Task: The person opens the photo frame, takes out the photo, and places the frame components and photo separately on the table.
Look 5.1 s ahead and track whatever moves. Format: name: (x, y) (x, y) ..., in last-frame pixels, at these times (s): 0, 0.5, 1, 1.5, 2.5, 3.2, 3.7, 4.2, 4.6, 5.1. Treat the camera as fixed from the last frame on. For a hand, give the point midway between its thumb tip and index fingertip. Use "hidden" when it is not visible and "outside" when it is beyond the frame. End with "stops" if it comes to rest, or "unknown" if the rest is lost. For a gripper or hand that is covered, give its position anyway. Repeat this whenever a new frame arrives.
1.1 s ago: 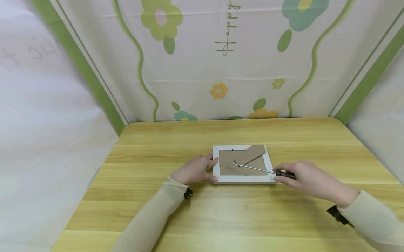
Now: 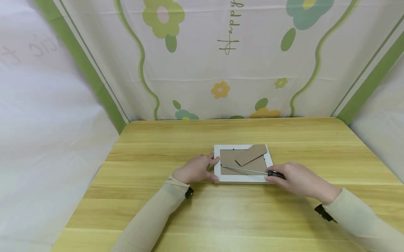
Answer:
screwdriver with black and yellow handle: (261, 173) (259, 163) (248, 151) (236, 150) (257, 143) (263, 161) (257, 160) (251, 154) (241, 150) (229, 154)
right hand: (267, 178) (269, 170) (260, 156) (247, 152) (266, 151) (270, 167) (264, 165) (261, 157) (253, 151) (236, 149)

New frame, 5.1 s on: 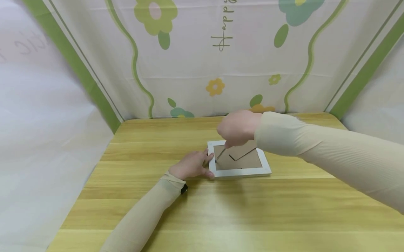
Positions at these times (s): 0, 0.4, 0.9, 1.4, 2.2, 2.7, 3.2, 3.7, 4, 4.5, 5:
screwdriver with black and yellow handle: (223, 150) (218, 153) (216, 152) (235, 143) (251, 166) (245, 174) (238, 172) (220, 161) hidden hidden hidden
white photo frame: (239, 158) (238, 159) (238, 159) (238, 158) (238, 158) (237, 158) (237, 157) (236, 157) (237, 156) (240, 149) (245, 144)
right hand: (231, 146) (222, 147) (220, 147) (247, 144) (256, 171) (256, 185) (250, 183) (235, 169) (226, 167) (219, 168) (216, 166)

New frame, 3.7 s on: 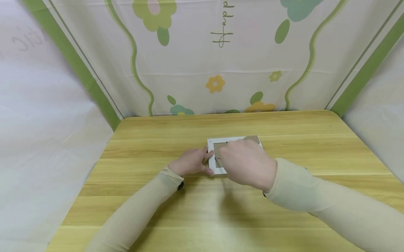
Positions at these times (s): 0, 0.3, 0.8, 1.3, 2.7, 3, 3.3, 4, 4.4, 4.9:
screwdriver with black and yellow handle: (220, 159) hidden hidden hidden (287, 133) (296, 135) (300, 137) (303, 140) (309, 145) (309, 145)
white photo frame: (236, 155) (237, 154) (241, 147) (245, 142) (239, 156) stops
brown backing board with stand: (250, 140) (250, 140) (250, 140) (250, 140) (250, 140) (250, 140) (250, 140) (250, 140) (250, 140) (241, 153)
right hand: (235, 167) (226, 165) (219, 166) (216, 164) (295, 137) (306, 141) (310, 143) (302, 142) (270, 151) (261, 154)

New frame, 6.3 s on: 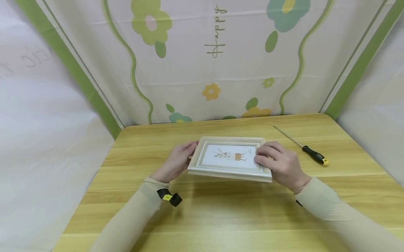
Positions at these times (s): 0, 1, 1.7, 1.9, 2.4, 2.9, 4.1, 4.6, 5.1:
white photo frame: (231, 158) (225, 161) (227, 168) (228, 158) (228, 139) (225, 137) stops
photo with deer illustration: (230, 156) (222, 161) (226, 176) stops
left hand: (200, 146) (201, 155) (207, 168) (207, 157) (203, 134) (202, 138) (194, 144) (196, 171) (195, 176)
right hand: (259, 159) (253, 150) (253, 157) (253, 149) (252, 133) (247, 133) (235, 157) (232, 169) (239, 173)

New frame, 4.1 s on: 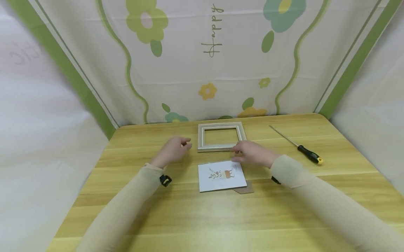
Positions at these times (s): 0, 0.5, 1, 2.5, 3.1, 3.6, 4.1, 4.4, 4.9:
photo with deer illustration: (222, 176) (222, 176) (222, 176) (222, 176) (222, 176) (222, 176) (229, 178) (230, 180) (227, 178)
clear plastic sheet: (222, 174) (222, 174) (223, 173) (278, 158) stops
left hand: (191, 144) (193, 172) (191, 176) (204, 175) (207, 173) (209, 165) (211, 176) (214, 178) (213, 167)
right hand: (232, 157) (228, 169) (236, 173) (291, 163) (291, 164) (289, 163) (292, 157) (296, 157) (289, 166)

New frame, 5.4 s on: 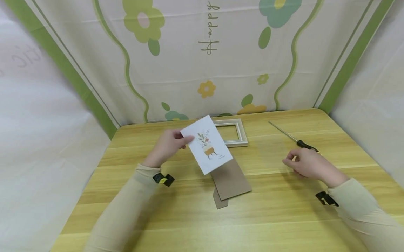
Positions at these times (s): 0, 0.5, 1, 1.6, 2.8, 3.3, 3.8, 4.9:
brown backing board with stand: (229, 180) (229, 180) (229, 180) (229, 180) (222, 177) (224, 174) (227, 175) (228, 169)
photo with deer illustration: (206, 144) (182, 150) (176, 165) stops
left hand: (192, 139) (168, 143) (168, 156) (168, 157) (190, 163) (189, 173) (180, 168) (180, 163)
right hand: (287, 164) (287, 166) (284, 169) (276, 172) (223, 180) (216, 179) (230, 170) (241, 169)

